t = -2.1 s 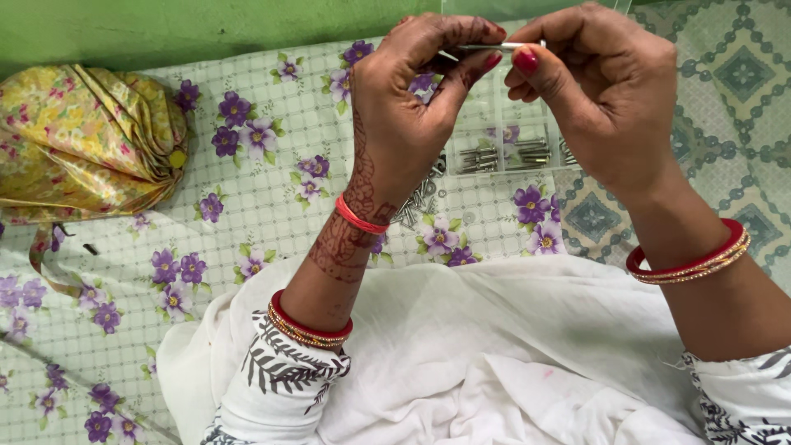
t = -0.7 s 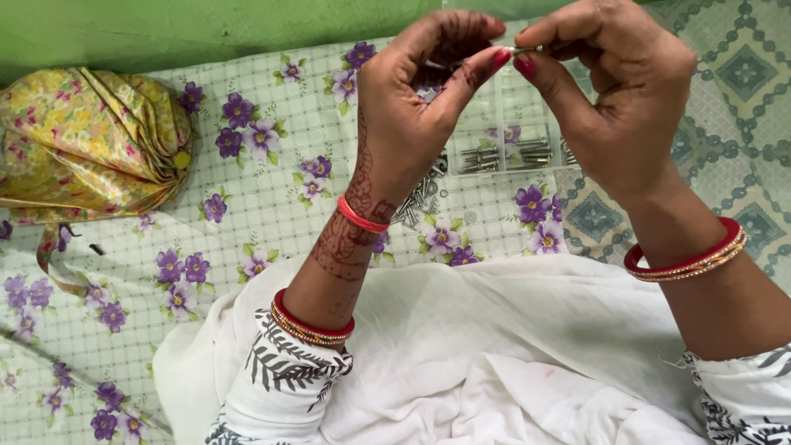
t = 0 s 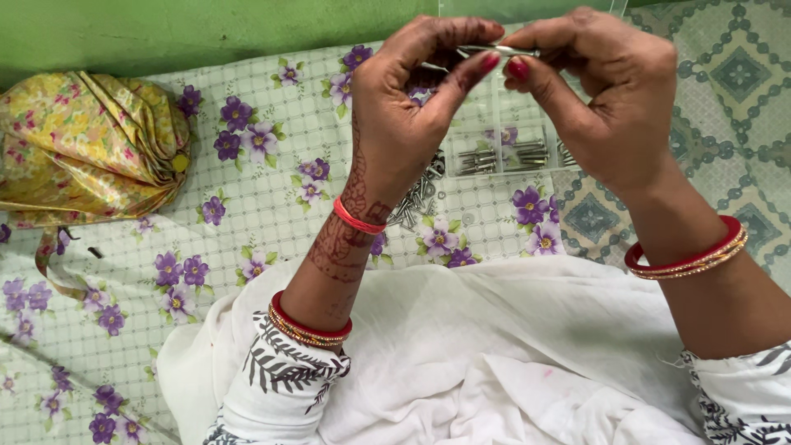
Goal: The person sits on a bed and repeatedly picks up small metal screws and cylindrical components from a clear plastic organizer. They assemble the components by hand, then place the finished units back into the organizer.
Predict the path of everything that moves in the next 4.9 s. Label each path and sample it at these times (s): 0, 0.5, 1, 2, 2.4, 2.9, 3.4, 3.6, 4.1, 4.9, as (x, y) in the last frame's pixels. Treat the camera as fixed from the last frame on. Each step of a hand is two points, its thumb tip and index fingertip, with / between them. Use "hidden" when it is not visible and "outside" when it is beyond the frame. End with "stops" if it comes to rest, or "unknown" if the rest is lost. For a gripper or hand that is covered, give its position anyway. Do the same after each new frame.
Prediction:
long silver screw: (502, 49) (501, 53) (502, 57) (512, 59) (528, 48) (523, 52) (521, 56) (521, 56) (525, 58) (520, 63)
left hand: (483, 58)/(487, 40) (484, 58)/(486, 38) (482, 56)/(483, 46) (492, 63)/(490, 46) (494, 61)/(488, 48) (489, 54)/(486, 56) (493, 64)/(485, 48) (490, 58)/(485, 52) (494, 60)/(491, 65) (490, 62)/(486, 58)
right hand: (518, 63)/(516, 42) (514, 63)/(520, 46) (516, 68)/(519, 53) (524, 61)/(524, 51) (536, 59)/(527, 49) (539, 57)/(531, 47) (529, 67)/(523, 51) (531, 63)/(524, 49) (531, 61)/(524, 50) (515, 68)/(513, 62)

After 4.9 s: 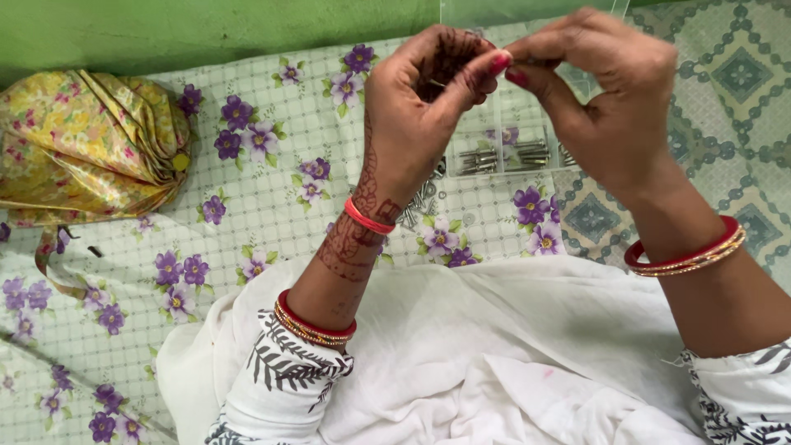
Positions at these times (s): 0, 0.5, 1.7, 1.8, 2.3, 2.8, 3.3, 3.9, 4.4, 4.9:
long silver screw: (524, 62) (569, 56) hidden hidden hidden hidden hidden hidden hidden hidden
thin metal screw: hidden (438, 84) hidden hidden (412, 123) (411, 121) (413, 124) (412, 123) (396, 141) hidden
left hand: (494, 60)/(489, 56) (497, 69)/(494, 45) (449, 112)/(440, 108) (447, 116)/(437, 111) (445, 123)/(434, 119) (446, 122)/(435, 120) (434, 133)/(423, 125) (434, 134)/(422, 125) (404, 151)/(391, 138) (386, 178)/(369, 156)
right hand: (519, 67)/(517, 60) (602, 54)/(587, 51) (612, 117)/(595, 114) (614, 116)/(597, 113) (612, 122)/(595, 118) (614, 124)/(596, 120) (614, 128)/(594, 124) (616, 128)/(595, 128) (617, 125)/(599, 127) (526, 122)/(517, 114)

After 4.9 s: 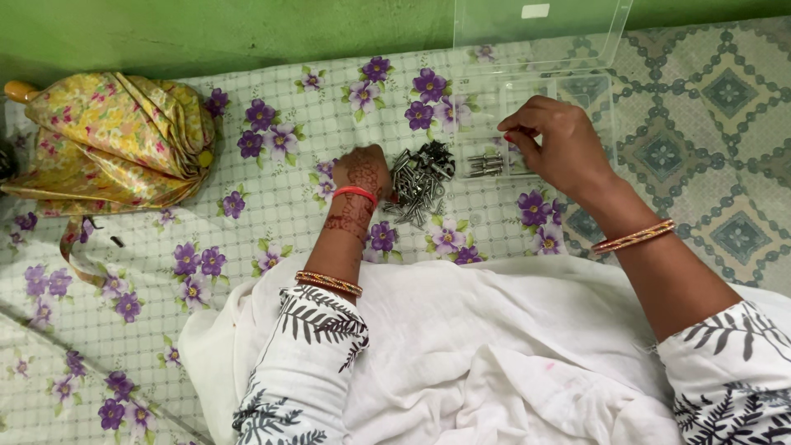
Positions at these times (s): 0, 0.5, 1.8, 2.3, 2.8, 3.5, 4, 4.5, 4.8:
long silver screw: hidden hidden (542, 57) (543, 55) (545, 50) (493, 97) (493, 69) (493, 75) (485, 78)
left hand: (385, 185)/(370, 165) (387, 177)/(382, 163) (423, 212)/(428, 204) (417, 244)/(414, 236) (448, 225)/(452, 198) (486, 99)/(483, 86) (488, 81)/(480, 65) stops
right hand: (509, 132)/(500, 125) (500, 126)/(490, 118) (543, 69)/(532, 73) (544, 68)/(533, 70) (541, 62)/(529, 62) (500, 102)/(494, 85) (514, 73)/(515, 59) (514, 78)/(518, 63) (518, 72)/(517, 66)

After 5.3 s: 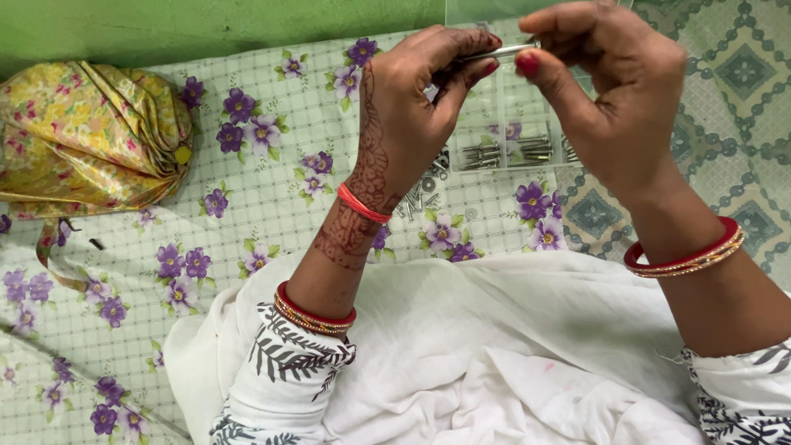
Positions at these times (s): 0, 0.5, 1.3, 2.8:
long silver screw: (502, 51) (506, 49) (506, 34) (507, 36)
left hand: (490, 59)/(488, 38) (494, 57)/(492, 39) (490, 46)/(486, 33) (494, 40)/(492, 27)
right hand: (526, 56)/(533, 35) (531, 56)/(533, 41) (602, 104)/(579, 101) (599, 120)/(596, 127)

